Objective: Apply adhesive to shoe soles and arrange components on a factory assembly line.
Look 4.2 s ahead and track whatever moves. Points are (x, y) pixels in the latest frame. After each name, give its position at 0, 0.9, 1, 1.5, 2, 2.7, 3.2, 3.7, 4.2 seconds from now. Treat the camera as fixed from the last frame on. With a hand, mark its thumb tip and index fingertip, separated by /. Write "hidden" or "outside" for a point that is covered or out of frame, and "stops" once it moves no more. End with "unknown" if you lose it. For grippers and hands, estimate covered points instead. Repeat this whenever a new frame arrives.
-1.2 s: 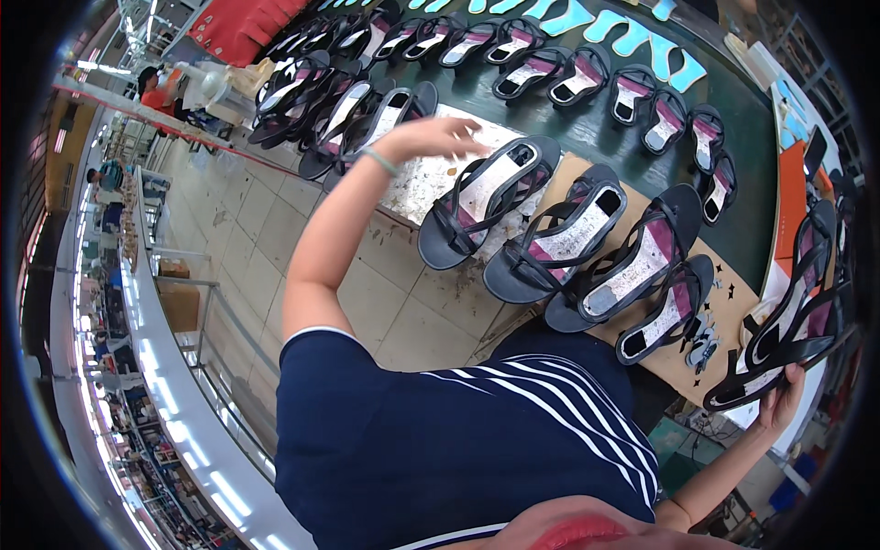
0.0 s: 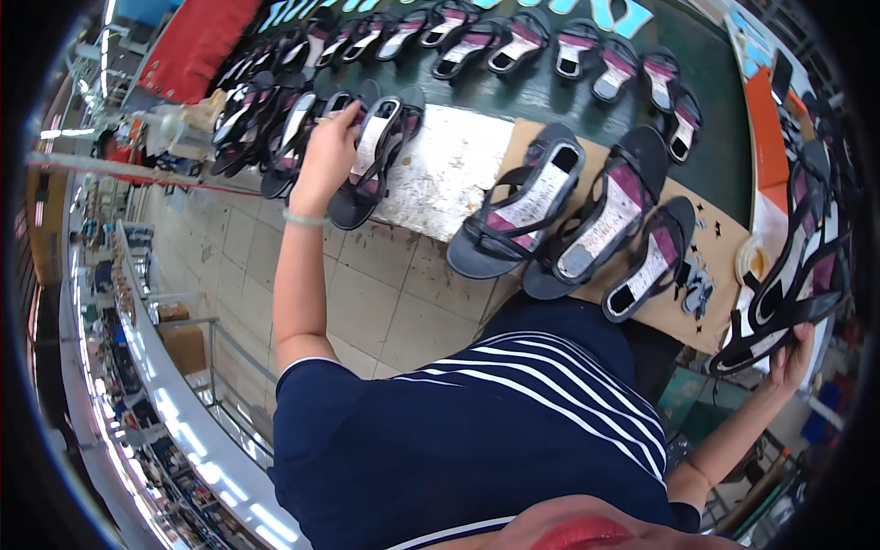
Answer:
black strappy sandal on loose outsole: (520, 202) (421, 177) (419, 171) stops
black strappy sandal on loose outsole: (602, 214) (602, 214) (602, 214) (603, 213) (488, 170) (478, 167) (471, 166) stops
black sandal with purple-white insole: (650, 260) (650, 260) (650, 260) (650, 260) (650, 260) (650, 260) (650, 260) (650, 260) (634, 248)
black sandal with purple-white insole: (789, 236) (791, 239) (791, 235) (792, 242) (773, 228) (579, 196) (551, 174) (527, 166) (524, 168)
black sandal with purple-white insole: (787, 311) (800, 298) (800, 295) (800, 308) (784, 285) (589, 186) (645, 178) (588, 196) (589, 190)
long thin glue brush: hidden hidden hidden hidden (825, 288) (640, 151) (692, 190) (697, 190) (662, 204)
left hand: (361, 133)/(365, 106) (427, 170)/(421, 134) (419, 160)/(412, 116) (605, 242)/(591, 194) (511, 189)/(502, 162) (472, 178)/(473, 137) (564, 225)/(564, 175) (527, 207)/(532, 171) (604, 229)/(618, 209)
right hand: (798, 325)/(802, 300) (800, 321)/(801, 302) (799, 320)/(801, 300) (799, 328)/(806, 307) (787, 311)/(787, 284) (619, 202)/(621, 204) (668, 192)/(669, 195) (674, 210)/(670, 208) (661, 227)/(659, 228)

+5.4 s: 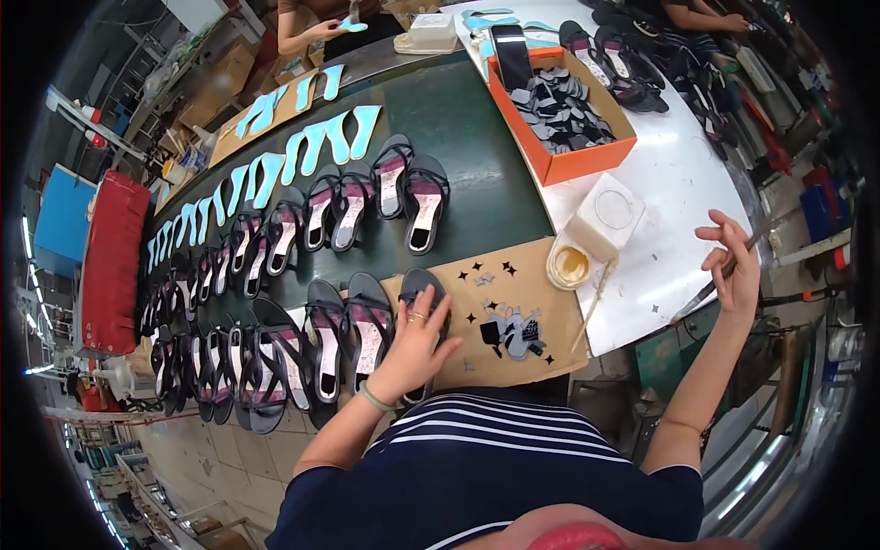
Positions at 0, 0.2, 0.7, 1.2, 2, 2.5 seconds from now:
long thin glue brush: (729, 268) (715, 291) (709, 316) (710, 301) (683, 137) (670, 109)
left hand: (456, 339)/(446, 296) (436, 266)/(419, 228) (451, 233)/(433, 195) (437, 234)/(417, 197) (491, 184)/(493, 162) (625, 82)/(598, 59)
right hand: (729, 227)/(711, 213) (737, 249)/(721, 232) (730, 287)/(719, 268) (727, 270)/(714, 256) (678, 119)/(676, 127) (648, 89)/(656, 82)

